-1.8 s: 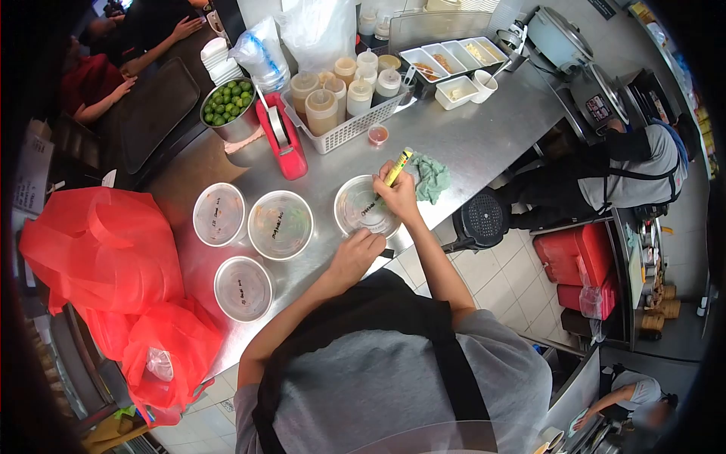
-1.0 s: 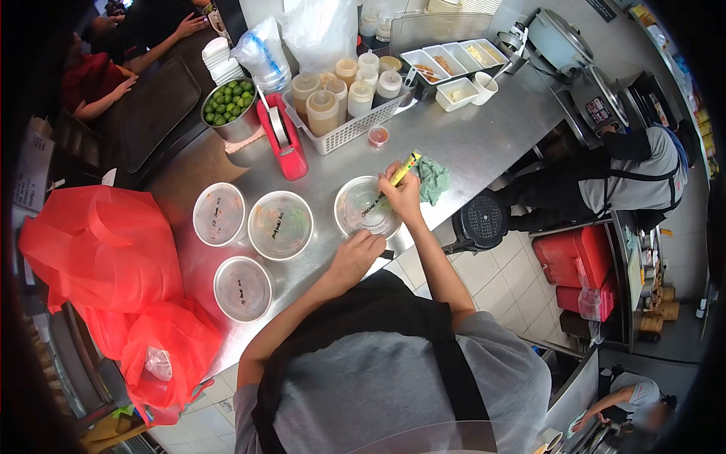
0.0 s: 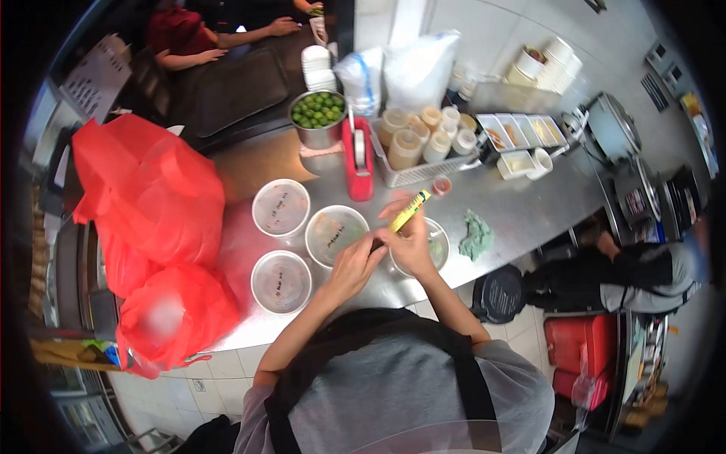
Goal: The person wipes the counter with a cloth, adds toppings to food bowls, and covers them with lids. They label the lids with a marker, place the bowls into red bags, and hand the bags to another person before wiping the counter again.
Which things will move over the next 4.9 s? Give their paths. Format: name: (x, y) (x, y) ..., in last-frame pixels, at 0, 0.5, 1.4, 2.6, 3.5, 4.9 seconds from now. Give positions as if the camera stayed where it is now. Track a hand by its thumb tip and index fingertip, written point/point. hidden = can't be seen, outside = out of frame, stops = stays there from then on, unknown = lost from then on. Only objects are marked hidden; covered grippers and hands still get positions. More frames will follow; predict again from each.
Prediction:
yellow marker: (407, 212) (343, 117) (360, 114) stops
white lidded food bowl: (281, 283) (287, 280) (195, 339) (149, 314) (138, 320) (139, 336)
white lidded food bowl: (281, 208) (281, 208) (278, 208) (170, 308) stops
white lidded food bowl: (337, 236) (337, 236) (337, 236) (337, 236) (337, 236) (148, 289)
white lidded food bowl: (422, 246) (422, 246) (422, 246) (422, 246) (412, 246) (104, 329)
left hand: (385, 252)/(374, 243) (275, 258)/(254, 252) (182, 389)/(183, 378) (134, 337)/(135, 335) (127, 331)/(121, 329) (119, 351)/(124, 350)
right hand: (386, 218)/(399, 201) (352, 107)/(354, 97) (300, 200)/(301, 191) (176, 286)/(182, 284) (407, 243)/(416, 237) (154, 273)/(160, 276)

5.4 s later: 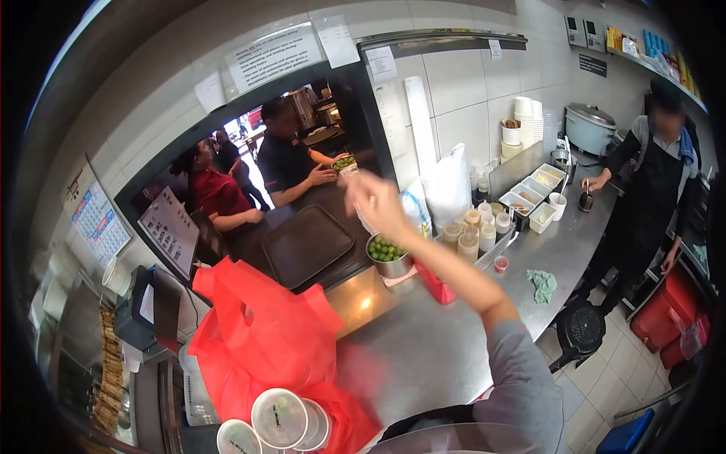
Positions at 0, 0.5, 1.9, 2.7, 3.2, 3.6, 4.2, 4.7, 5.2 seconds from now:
white lidded food bowl: (314, 428) (314, 428) (319, 433) (390, 387) (393, 393) hidden hidden hidden hidden
white lidded food bowl: (279, 418) (279, 418) (289, 411) (363, 361) (362, 363) (362, 363) (362, 363) hidden hidden
white lidded food bowl: (238, 439) (238, 439) (244, 444) (338, 427) (349, 430) hidden hidden hidden hidden
white paper order ticket: (381, 64) (380, 60) (360, 391) (360, 391) (360, 391) (360, 391) (360, 391) hidden hidden
red carrier bag: (338, 422) (338, 422) (322, 450) (397, 415) (383, 420) (350, 384) (373, 377) (387, 395) (369, 387)

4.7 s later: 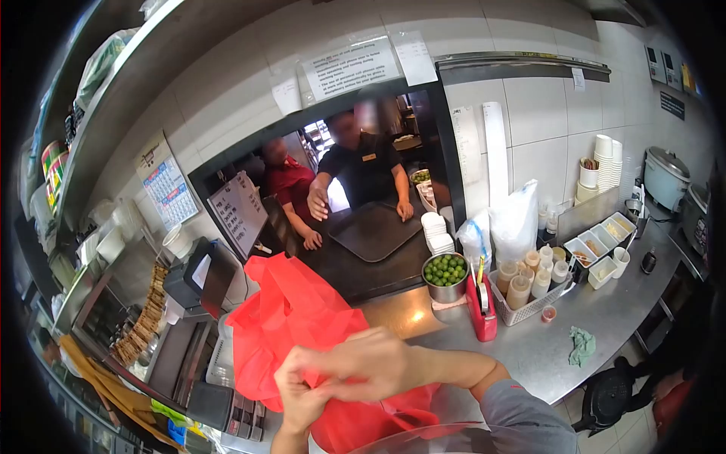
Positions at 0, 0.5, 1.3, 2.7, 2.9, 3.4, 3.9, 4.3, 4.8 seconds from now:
red carrier bag: (369, 414) (365, 402) (411, 283) (354, 228) (314, 197) stops
red carrier bag: (306, 312) (306, 312) (306, 312) (306, 312) (306, 312) (294, 317) (295, 324) (313, 328) (362, 300)
left hand: (335, 372)/(319, 359) (338, 357)/(329, 334) (392, 355)/(418, 342) (428, 313)/(440, 304) (301, 357)/(293, 326) (276, 259)/(273, 257) (278, 251)/(281, 240) (312, 386)/(307, 380) (340, 375)/(349, 365)
right hand: (328, 383)/(305, 350) (317, 381)/(332, 401) (358, 157)/(368, 193) (333, 176)/(339, 156) (306, 227)/(304, 187) (280, 250)/(271, 223) (283, 272)/(282, 279) (304, 274)/(307, 292) (314, 210)/(321, 230)

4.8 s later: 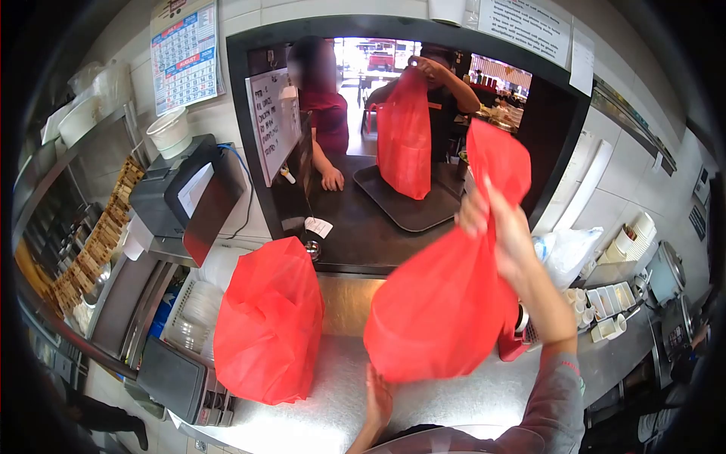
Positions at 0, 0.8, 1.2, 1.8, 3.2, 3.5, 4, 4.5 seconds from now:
red carrier bag: (440, 301) (373, 184) (434, 116) stops
red carrier bag: (269, 323) (269, 323) (269, 323) (284, 329) (399, 381) (399, 369) (401, 308) (372, 203)
left hand: (370, 381)/(374, 364) (409, 377)/(380, 359) (412, 381)/(381, 361) (281, 338)/(255, 323) (456, 309)/(468, 291) (268, 317)/(275, 300) (363, 379)/(399, 360) (355, 265)/(368, 264)
right hand: (488, 176)/(487, 212) (371, 110)/(370, 121) (356, 96)/(385, 70) (258, 253)/(256, 250) (378, 346)/(371, 349) (397, 314)/(423, 342) (428, 158)/(440, 211) (377, 108)/(375, 129)

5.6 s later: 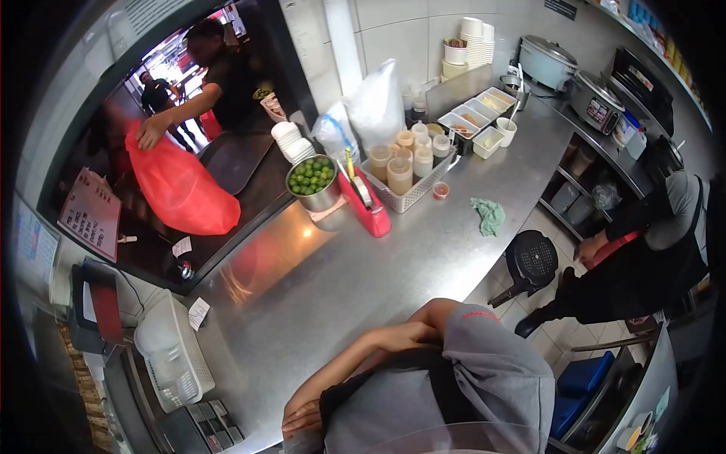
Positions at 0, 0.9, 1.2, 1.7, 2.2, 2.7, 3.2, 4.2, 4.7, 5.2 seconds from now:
green cloth: (489, 216) (490, 194) (481, 183) (467, 167) (572, 154) (557, 132) (543, 156) (501, 193) (474, 207) (465, 267)
left hand: (432, 351)/(446, 347) (450, 294)/(453, 274) (417, 302)/(417, 289) (490, 220)/(492, 209) (517, 204)/(517, 196) (531, 194)/(530, 188) (539, 212)/(540, 205) (528, 281)/(527, 269) (483, 334)/(475, 324) (504, 321)/(500, 309)
right hand: (406, 262)/(405, 244) (486, 202)/(490, 191) (442, 300)/(434, 301) (466, 185)/(461, 175) (566, 161)/(567, 160) (558, 135)/(557, 133) (542, 152)/(538, 151) (482, 238)/(473, 231) (484, 228)/(479, 218) (482, 260)/(470, 253)

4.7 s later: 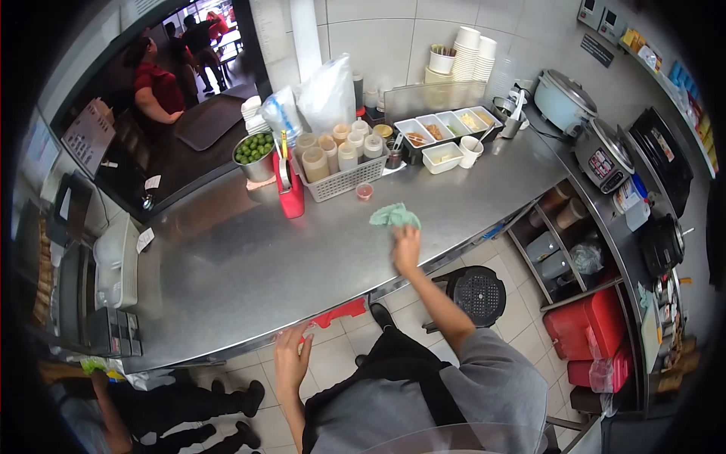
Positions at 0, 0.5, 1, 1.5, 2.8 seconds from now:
green cloth: (396, 218) (326, 267) (262, 248) (244, 261) (245, 246)
left hand: (311, 338)/(307, 324) (322, 333)/(320, 318) (312, 309)/(307, 294) (255, 300)/(250, 289) (229, 253)/(228, 245)
right hand: (392, 241)/(387, 229) (334, 264)/(320, 252) (252, 251)/(251, 244) (239, 264)/(227, 241) (242, 233)/(229, 224)

